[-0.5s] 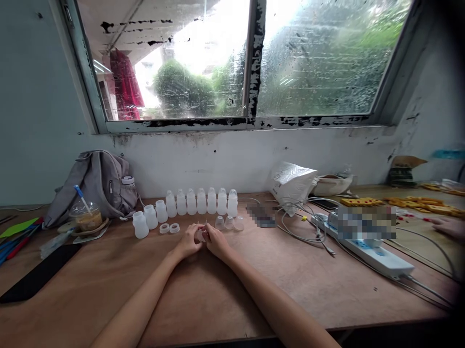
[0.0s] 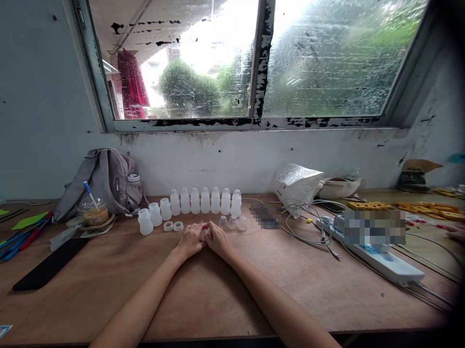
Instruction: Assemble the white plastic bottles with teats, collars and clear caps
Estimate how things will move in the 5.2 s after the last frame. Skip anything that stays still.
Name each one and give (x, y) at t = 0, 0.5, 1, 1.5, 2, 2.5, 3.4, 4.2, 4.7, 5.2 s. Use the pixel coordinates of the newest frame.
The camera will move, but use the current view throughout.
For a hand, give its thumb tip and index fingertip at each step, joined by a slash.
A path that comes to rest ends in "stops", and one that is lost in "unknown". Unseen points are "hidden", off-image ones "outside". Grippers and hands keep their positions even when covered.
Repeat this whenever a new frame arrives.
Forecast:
white screw collar: (204, 235) (190, 222) (188, 224) stops
clear silicone teat: (207, 232) (210, 228) (210, 226) (209, 225) (209, 225) (211, 223) hidden hidden hidden hidden
left hand: (205, 241)/(210, 227) (191, 227)/(192, 215) (189, 227)/(188, 218) (190, 228)/(192, 222) (204, 234)/(206, 227) (202, 233)/(203, 226) (200, 233)/(202, 226) (201, 234)/(202, 226) (202, 234)/(203, 226) (199, 230)/(199, 223)
right hand: (210, 235)/(205, 230) (215, 236)/(208, 231) (215, 231)/(208, 227) (216, 209)/(213, 206) (214, 217)/(212, 216) (215, 222)/(212, 220) (215, 224)/(214, 222) (222, 223)/(217, 221) (214, 225)/(215, 222) (220, 235)/(215, 226)

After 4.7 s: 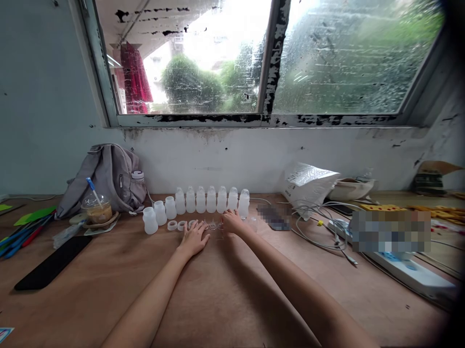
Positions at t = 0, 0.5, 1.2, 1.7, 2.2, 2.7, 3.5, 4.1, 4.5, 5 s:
white plastic bottle: (180, 203) (180, 203) (180, 203) (181, 203) (183, 204) (215, 238) (233, 244) (235, 243) (229, 239) (229, 241)
clear bottle cap: (179, 190) (179, 190) (179, 190) (180, 191) (182, 191) (221, 225) (241, 232) (246, 230) (256, 216) (254, 232)
left hand: (209, 235)/(210, 226) (206, 231)/(206, 224) (186, 227)/(189, 219) (180, 199)/(179, 191) (188, 198)/(184, 191) (224, 231)/(223, 216) (243, 252)/(239, 232) (246, 252)/(240, 233) (241, 246)/(235, 232) (241, 245)/(234, 233)
right hand: (221, 226)/(222, 222) (228, 237)/(223, 227) (228, 239)/(224, 235) (228, 240)/(223, 238) (228, 243)/(223, 233) (236, 224)/(229, 225) (243, 224)/(243, 232) (247, 225)/(248, 233) (262, 208)/(262, 209) (254, 229)/(257, 225)

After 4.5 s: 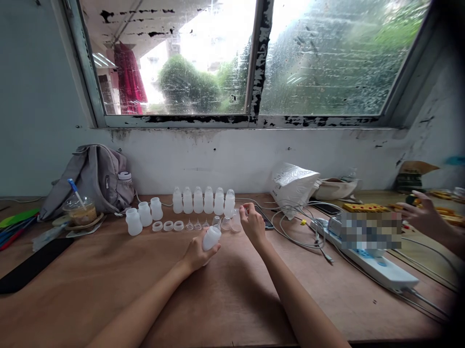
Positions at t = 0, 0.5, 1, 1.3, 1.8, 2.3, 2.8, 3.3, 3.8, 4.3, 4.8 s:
white plastic bottle: (211, 239) (210, 240) (210, 240) (212, 242) (200, 247) (204, 256) (203, 251) (204, 239) (195, 228) (167, 207) (168, 205)
clear bottle cap: (238, 216) (237, 232) hidden hidden hidden hidden (239, 234) stops
white screw collar: (215, 231) (214, 232) (212, 230) (213, 231) (207, 224) (214, 233) (218, 226) (218, 232) (215, 241) (214, 246) (213, 245)
clear silicone teat: (218, 225) (216, 225) (215, 223) (213, 221) (210, 217) (217, 225) (221, 220) (220, 225) (216, 233) (215, 239) (214, 238)
left hand: (219, 245)/(214, 231) (219, 245)/(214, 233) (220, 249)/(213, 234) (220, 251)/(218, 236) (208, 244)/(214, 240) (208, 232)/(220, 246) (203, 229)/(216, 240) (209, 238)/(203, 227) (195, 229)/(194, 221) (171, 198)/(168, 199) (173, 198)/(171, 199)
right hand: (242, 207)/(243, 209) (236, 229)/(240, 225) (222, 216)/(223, 222) (209, 227)/(218, 237) (214, 225)/(213, 223) (218, 219)/(221, 227) (223, 217)/(221, 221) (218, 222)/(218, 228) (213, 229)/(214, 235) (211, 236)/(212, 240) (210, 241)/(214, 238)

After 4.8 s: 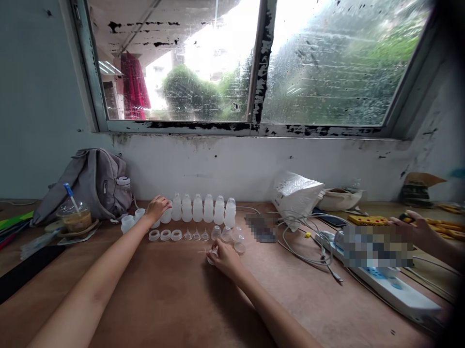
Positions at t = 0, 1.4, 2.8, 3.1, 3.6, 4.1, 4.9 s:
white screw collar: (211, 258) (210, 260) (178, 262) (159, 250) (148, 246) stops
clear silicone teat: (213, 250) (212, 252) (189, 263) (190, 253) (180, 246) (180, 246) (184, 245)
left hand: (172, 205)/(169, 206) (168, 207)/(167, 207) (183, 267)/(186, 253) (167, 252)/(163, 246) (155, 246)/(150, 238) (156, 240)/(154, 231) (178, 204)/(175, 194)
right hand: (209, 253)/(214, 250) (209, 254)/(211, 251) (200, 261)/(194, 256) (198, 254)/(196, 248) (188, 245)/(188, 239) (193, 243)/(189, 239) (209, 236)/(205, 233)

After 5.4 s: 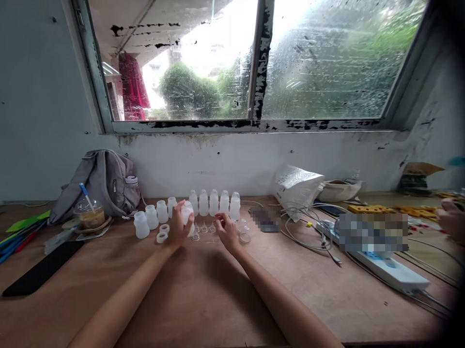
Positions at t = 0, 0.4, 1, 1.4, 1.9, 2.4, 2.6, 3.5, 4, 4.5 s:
white plastic bottle: (187, 220) (204, 243) (208, 247) (207, 243) (205, 246) (202, 251) (200, 256) (194, 261) (198, 255) (195, 251)
clear bottle cap: (187, 206) (206, 225) (214, 228) (238, 205) (233, 235) hidden hidden (235, 236) stops
white screw collar: hidden hidden hidden (210, 233) (209, 234) (204, 241) (207, 237) (204, 235) stops
left hand: (191, 214)/(184, 202) (211, 246)/(204, 228) (217, 250)/(214, 237) (214, 250)/(210, 234) (214, 249)/(209, 235) (213, 250)/(210, 240) (210, 249)/(212, 245) (200, 249)/(211, 254) (209, 248)/(205, 243) (207, 251)/(205, 242)
right hand: (217, 219)/(215, 218) (210, 220)/(204, 221) (215, 216)/(218, 228) (240, 200)/(239, 204) (229, 231)/(231, 229) (202, 227)/(212, 234) (203, 223)/(211, 233) (199, 229)/(202, 236) (202, 227)/(211, 238) (203, 229)/(207, 237)

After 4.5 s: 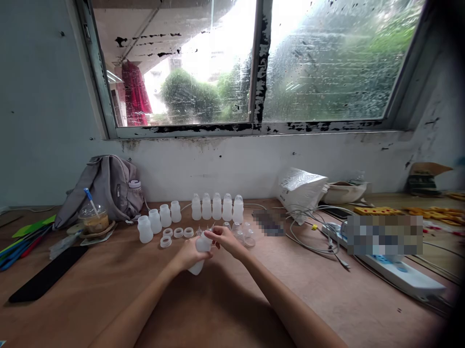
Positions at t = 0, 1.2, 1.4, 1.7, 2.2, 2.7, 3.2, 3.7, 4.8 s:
white plastic bottle: (199, 255) (196, 241) (193, 228) (188, 209) stops
white screw collar: (206, 240) (214, 232) (211, 238) (212, 251) (208, 254) (208, 254) (207, 252) (199, 252) (182, 245)
clear silicone teat: (209, 232) (218, 229) (215, 235) (213, 243) (210, 247) (209, 247) (208, 246) (202, 249) (208, 241)
left hand: (212, 255)/(210, 246) (201, 233)/(201, 227) (199, 223)/(197, 215) (191, 203)/(188, 196) (188, 202)/(186, 198) (188, 206)/(187, 202) (191, 211)/(192, 209) (203, 258)/(204, 245) (187, 250)/(185, 241)
right hand: (207, 233)/(211, 241) (220, 225)/(216, 222) (217, 231)/(213, 229) (212, 241)/(209, 242) (208, 253)/(209, 246) (207, 253)/(208, 246) (208, 248)/(208, 245) (206, 250)/(201, 247) (213, 244)/(210, 240)

